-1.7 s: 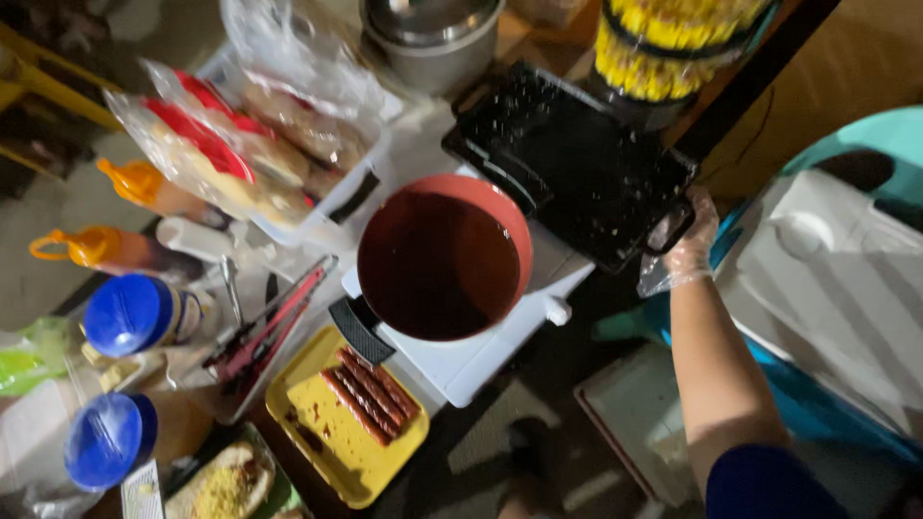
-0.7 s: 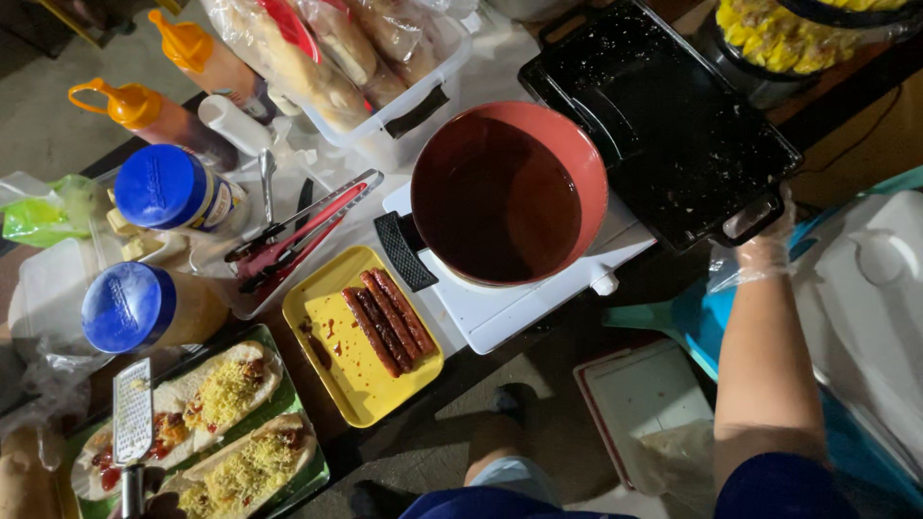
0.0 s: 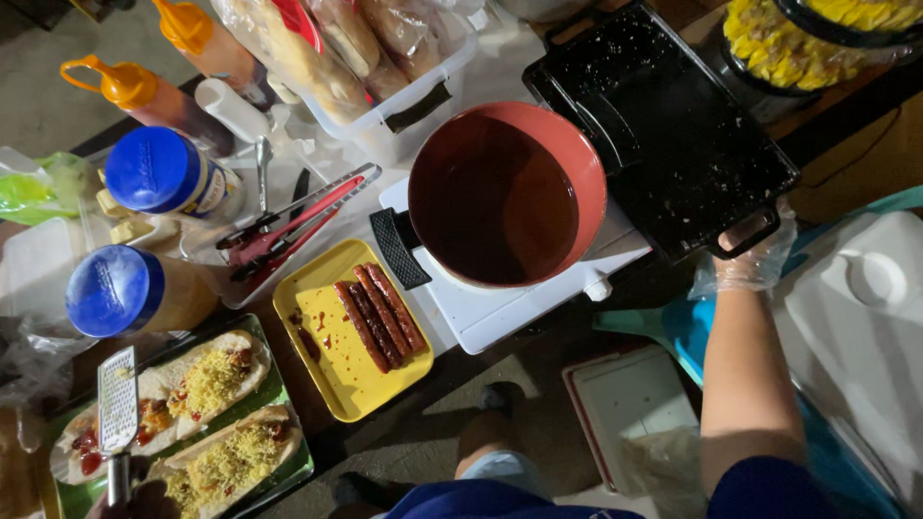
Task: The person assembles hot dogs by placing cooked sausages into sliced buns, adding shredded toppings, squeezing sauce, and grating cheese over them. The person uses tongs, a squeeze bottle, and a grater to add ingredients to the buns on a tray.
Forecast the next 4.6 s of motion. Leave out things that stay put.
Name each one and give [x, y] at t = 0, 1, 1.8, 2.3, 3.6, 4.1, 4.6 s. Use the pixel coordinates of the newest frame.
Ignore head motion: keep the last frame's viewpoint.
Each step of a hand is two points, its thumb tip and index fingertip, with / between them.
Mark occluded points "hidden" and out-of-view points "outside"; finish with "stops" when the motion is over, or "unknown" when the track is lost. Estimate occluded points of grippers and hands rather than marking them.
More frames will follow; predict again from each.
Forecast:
metal hand grater: [117, 409] [197, 416] [215, 408] [219, 404] [318, 377] [301, 382] [318, 375]
piece of yellow cheese: hidden hidden [247, 192] hidden [331, 317] [314, 337] [330, 325]
left hand: [152, 476]/[171, 464] [211, 510]/[219, 472] [210, 515]/[234, 462] [207, 509]/[227, 456] [328, 450]/[327, 419] [318, 450]/[318, 427] [334, 438]/[332, 411]
right hand: [792, 190]/[771, 173] [558, 234]/[576, 206] [248, 215]/[239, 200] unknown

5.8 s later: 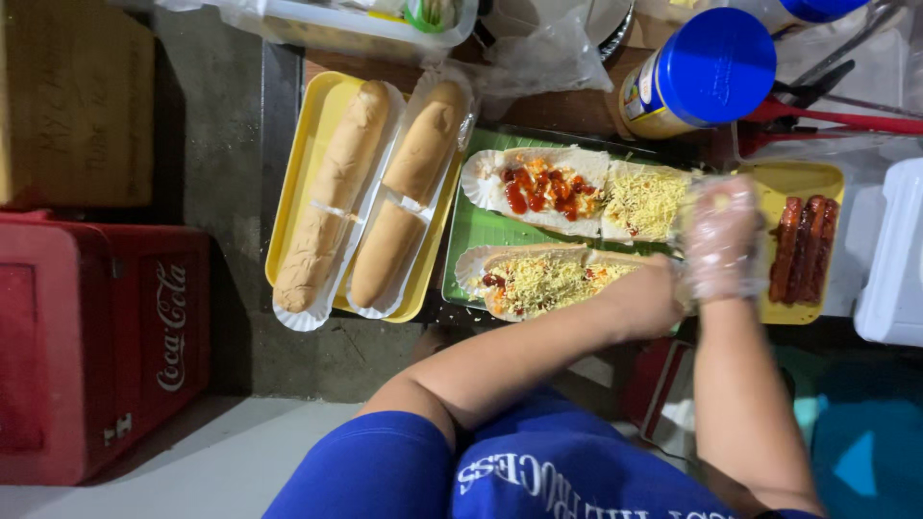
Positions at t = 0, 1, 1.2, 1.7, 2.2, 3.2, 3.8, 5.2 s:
metal hand grater: [682, 248] [558, 209] [555, 220] [556, 207] [583, 188] [619, 206] [634, 206] [642, 224]
piece of yellow cheese: [720, 205] [569, 148] [564, 174] hidden hidden hidden hidden hidden
left hand: [682, 301]/[668, 280] [578, 284]/[554, 262] [579, 285]/[555, 264] [573, 280]/[552, 260] [591, 270]/[576, 248] [623, 288]/[603, 259] [648, 290]/[616, 259] [651, 290]/[629, 262]
right hand: [711, 179]/[717, 180] [555, 139]/[569, 143] [551, 142]/[565, 145] [553, 146]/[568, 149] [597, 141]/[606, 149] [637, 150]/[643, 157] [654, 150]/[663, 164] [669, 170]/[673, 167]

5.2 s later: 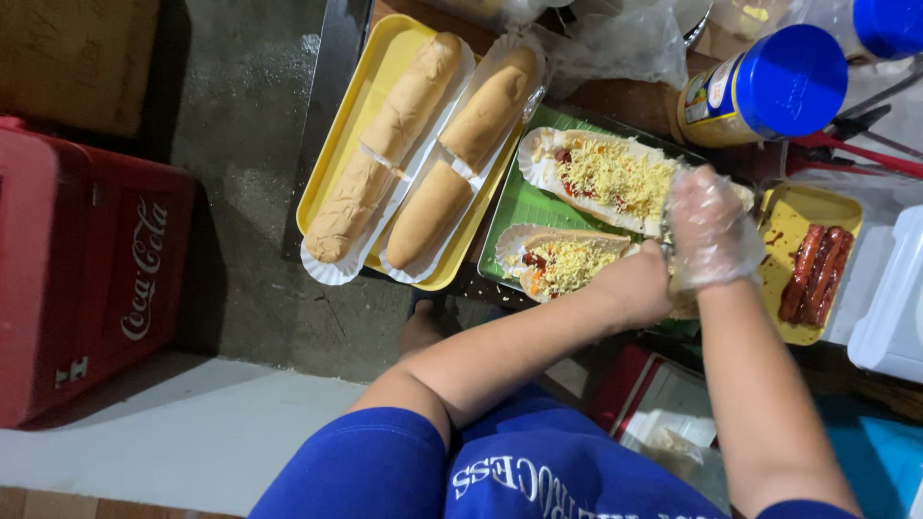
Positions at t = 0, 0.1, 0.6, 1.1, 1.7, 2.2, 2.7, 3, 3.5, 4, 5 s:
metal hand grater: [669, 231] [675, 226] [707, 242] [718, 263] [635, 205] [568, 292] [572, 300] [556, 298] [651, 315] [589, 281] outside
left hand: [669, 295]/[648, 267] [666, 296]/[649, 269] [703, 305]/[677, 274] [708, 310]/[686, 282] [576, 278]/[581, 244] [516, 347]/[523, 319] [515, 343]/[526, 319] [502, 332]/[515, 311] [585, 347]/[595, 330] [524, 324]/[537, 303] [640, 26]/[640, 8]
right hand: [696, 184]/[700, 182] [692, 186]/[698, 187] [729, 190]/[739, 203] [745, 206]/[750, 219] [674, 179]/[669, 199] [590, 253]/[590, 255] [592, 263]/[596, 257] [589, 269]/[599, 269] [695, 286]/[701, 284] [639, 235]/[645, 232] outside

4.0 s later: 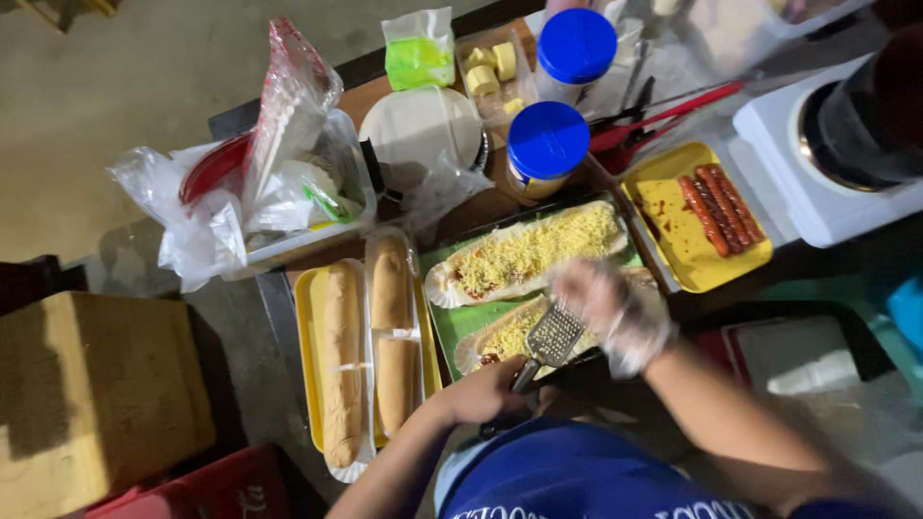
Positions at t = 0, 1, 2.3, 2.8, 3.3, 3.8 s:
metal hand grater: [552, 337] [478, 100] [493, 98] stops
left hand: [532, 404]/[536, 378] [463, 152]/[457, 142] [483, 207]/[492, 203] [478, 218]/[490, 228] [428, 240]/[445, 247] [431, 221]/[432, 198]
right hand: [556, 283]/[559, 276] outside/[555, 25] [579, 180]/[511, 172] [557, 266]/[506, 255] [611, 357]/[565, 323] [493, 171]/[483, 142]

